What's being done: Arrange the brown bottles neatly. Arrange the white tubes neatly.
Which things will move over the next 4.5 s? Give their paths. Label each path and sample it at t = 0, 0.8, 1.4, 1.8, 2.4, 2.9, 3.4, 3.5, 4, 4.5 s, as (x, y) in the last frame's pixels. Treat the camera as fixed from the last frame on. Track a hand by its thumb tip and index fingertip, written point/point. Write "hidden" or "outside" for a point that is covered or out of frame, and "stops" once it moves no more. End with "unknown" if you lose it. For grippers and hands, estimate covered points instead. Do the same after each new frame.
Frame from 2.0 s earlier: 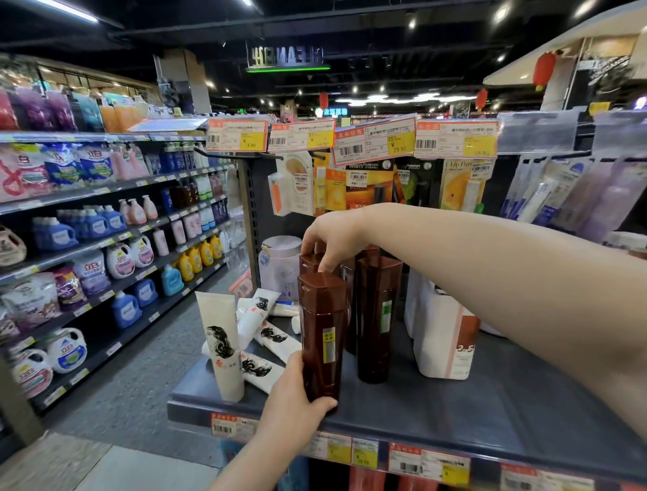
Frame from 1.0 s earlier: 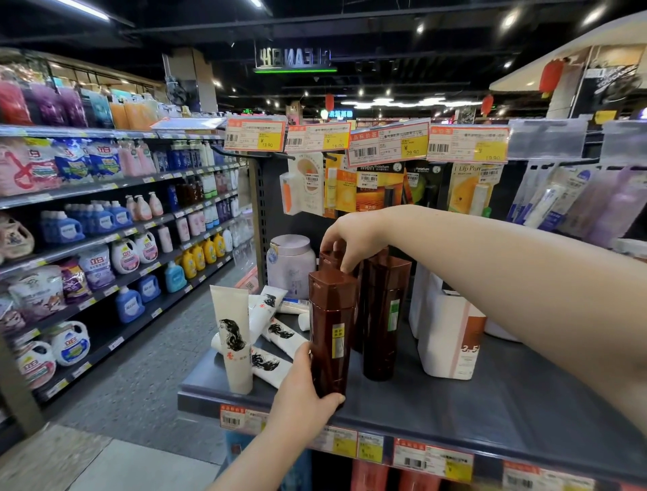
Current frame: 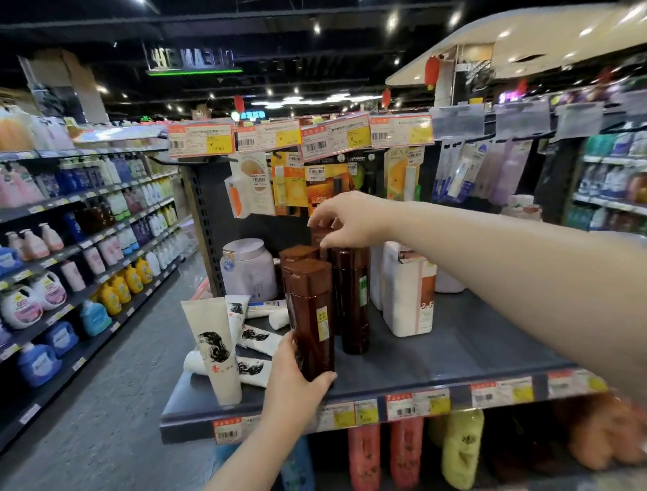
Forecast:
white tube with woman's portrait: (236, 316) (236, 316) (236, 316) (233, 318) (236, 313) (173, 291) (191, 354) (189, 355) (190, 354) (178, 358)
left hand: (335, 368)/(307, 325) outside (160, 412)/(163, 388) (219, 352)/(227, 326) (230, 322)/(232, 325) (179, 326)/(166, 298) (193, 393)/(188, 355) (194, 397)/(190, 359) (196, 407)/(199, 368) (161, 365)/(172, 346)
right hand: (316, 241)/(305, 221) (324, 475)/(312, 456) (226, 420)/(244, 369) (208, 388)/(232, 346) (231, 384)/(219, 346) (219, 368)/(217, 333) (220, 390)/(219, 358) (220, 392)/(218, 358) (220, 396)/(215, 361) (263, 362)/(248, 340)

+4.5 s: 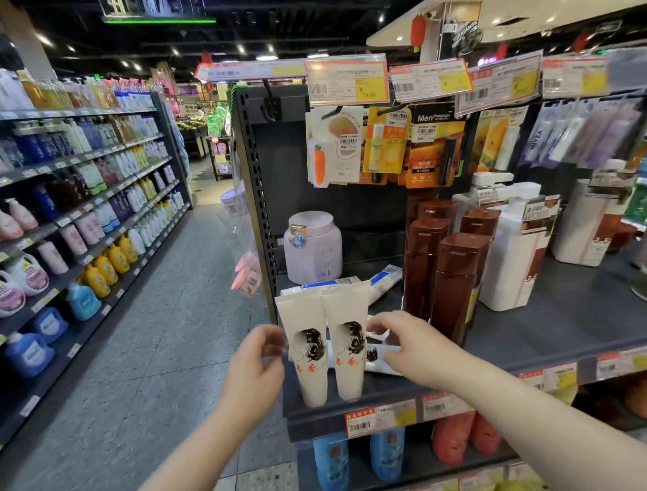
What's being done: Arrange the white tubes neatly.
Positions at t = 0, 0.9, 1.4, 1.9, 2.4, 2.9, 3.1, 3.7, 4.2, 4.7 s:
white tube with woman's portrait: (376, 357) (318, 277) (299, 190) (396, 180) (363, 234) (290, 295) (294, 296) (299, 298) (294, 294) (292, 293)
left hand: (272, 359)/(292, 338) (296, 289)/(299, 277) (279, 239)/(269, 215) (339, 277)/(308, 234) (339, 303)/(335, 273) (292, 297)/(288, 277) (303, 300)/(300, 290) (306, 304)/(305, 295) (302, 306)/(302, 291) (300, 308)/(299, 285)
right hand: (387, 348)/(360, 325) (342, 277)/(344, 248) (330, 150)/(330, 134) (424, 123)/(429, 103) (348, 195)/(344, 175) (276, 275)/(276, 270) (278, 277)/(275, 271) (285, 279)/(283, 275) (287, 276)/(276, 275) (287, 269)/(271, 265)

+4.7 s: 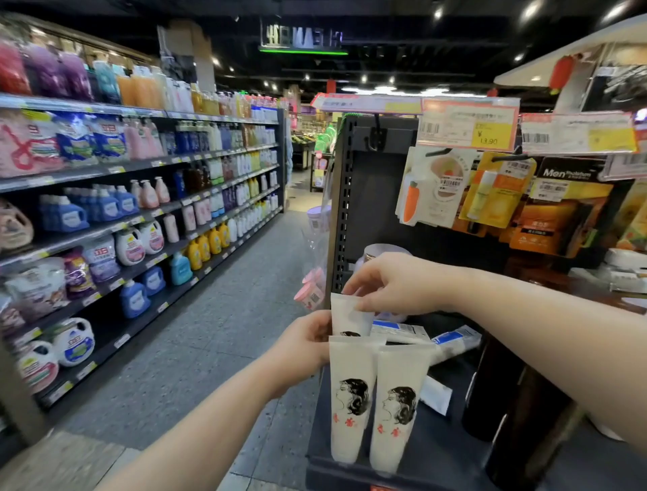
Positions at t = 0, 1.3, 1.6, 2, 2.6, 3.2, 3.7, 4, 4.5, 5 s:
white tube with woman's portrait: (349, 326) (364, 364) (364, 364) (364, 364) (364, 364) (364, 364) (356, 356) stops
white tube with woman's portrait: (396, 331) (327, 291) (255, 237) (150, 254) (337, 262) (464, 237) (402, 322) (389, 346) (391, 347) (400, 348)
left hand: (353, 345)/(358, 320) (324, 284)/(317, 299) (244, 254)/(249, 270) (120, 285)/(135, 319) (276, 270)/(292, 277) (382, 272)/(406, 246) (378, 301)/(380, 301) (373, 305)/(376, 306) (371, 308)/(376, 309) (369, 308)/(376, 310)
right hand: (350, 301)/(335, 292) (304, 224)/(310, 228) (251, 222)/(292, 198) (152, 181)/(186, 189) (375, 209)/(400, 222) (483, 179)/(493, 175) (409, 291)/(410, 280) (396, 327)/(395, 319) (401, 329)/(399, 326) (412, 332)/(403, 325)

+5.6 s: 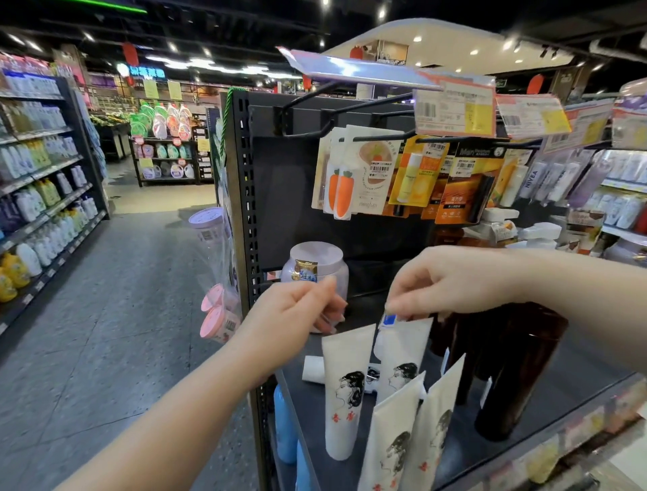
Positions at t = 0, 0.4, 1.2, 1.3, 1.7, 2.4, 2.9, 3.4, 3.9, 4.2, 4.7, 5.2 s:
white tube with woman's portrait: (318, 371) (325, 374) (358, 304) (346, 281) (340, 266) (326, 360) (320, 352) (323, 352) stops
white tube with woman's portrait: (385, 332) (385, 332) (385, 332) (385, 332) (385, 332) (385, 332) (385, 332) (385, 332) (385, 332) (385, 332) (384, 321) (373, 282)
left hand: (335, 276)/(349, 305) (343, 365)/(336, 352) (337, 327)/(333, 307) (335, 312)/(327, 293) (325, 297)/(325, 278) (289, 312)/(292, 303) (302, 318)/(304, 304) (311, 313)/(318, 309) (341, 267)/(348, 274) (385, 304)/(385, 303) (405, 334)/(396, 312) (369, 286)/(373, 285)
right hand: (381, 309)/(384, 318) (361, 282)/(358, 286) (357, 265)/(364, 266) (359, 251)/(366, 250) (350, 219)/(345, 221) (319, 321)/(319, 320) (313, 314)/(313, 314) (314, 305)/(313, 310) (364, 269)/(364, 277) (387, 282)/(384, 287) (387, 290)/(392, 296) (401, 246)/(399, 250)

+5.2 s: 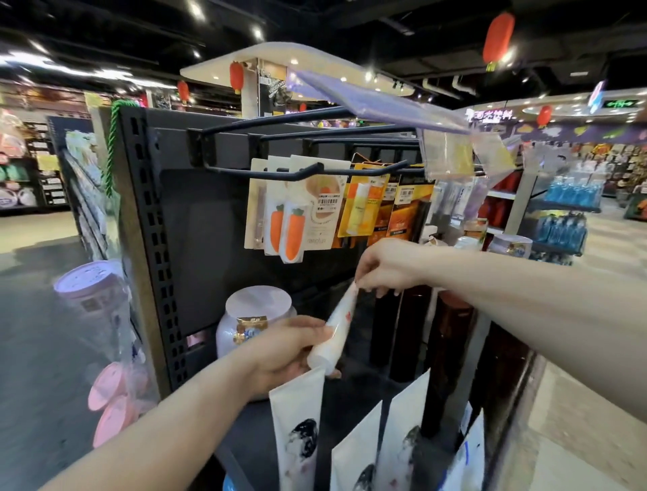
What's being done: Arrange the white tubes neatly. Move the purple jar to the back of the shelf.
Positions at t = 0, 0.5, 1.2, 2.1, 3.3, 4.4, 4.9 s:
white tube with woman's portrait: (298, 433) (298, 433) (298, 433) (303, 437) (309, 443) stops
white tube with woman's portrait: (336, 328) (330, 305) (362, 356) (364, 395) (373, 388) hidden hidden
purple jar: (257, 329) (257, 329) (257, 329) (257, 329) (257, 329) (215, 382) outside
left hand: (332, 335)/(333, 330) (311, 330)/(330, 316) (318, 340)/(314, 355) (326, 387)/(336, 377) (272, 345)/(281, 341) (180, 376)/(212, 382) outside
right hand: (356, 282)/(355, 286) (345, 250)/(346, 241) (341, 313)/(351, 310) (361, 372)/(355, 369) (310, 315)/(307, 316) (183, 365)/(222, 289) unknown

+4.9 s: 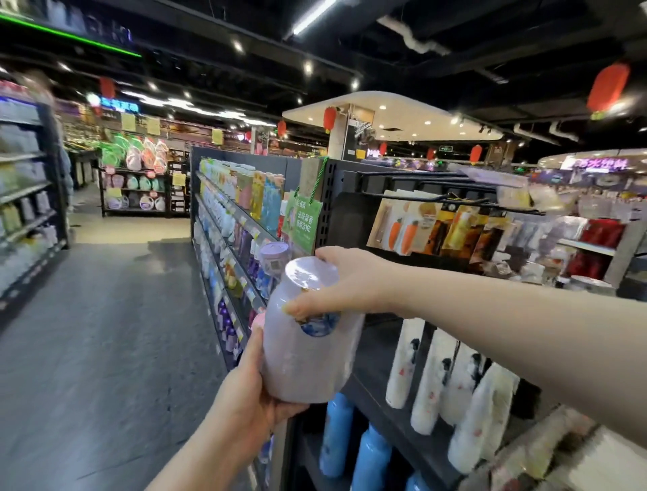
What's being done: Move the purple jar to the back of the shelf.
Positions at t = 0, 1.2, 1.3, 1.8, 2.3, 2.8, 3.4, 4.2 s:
purple jar: (310, 334) outside outside outside outside (616, 325) (588, 320) (547, 309)
left hand: (259, 320)/(297, 325) outside outside outside outside (576, 320)/(589, 324) (601, 317)/(543, 307) (552, 319)/(517, 292)
right hand: (283, 299)/(311, 249) outside outside outside outside (622, 307)/(592, 279) (595, 321)/(551, 282) (554, 316)/(525, 279)

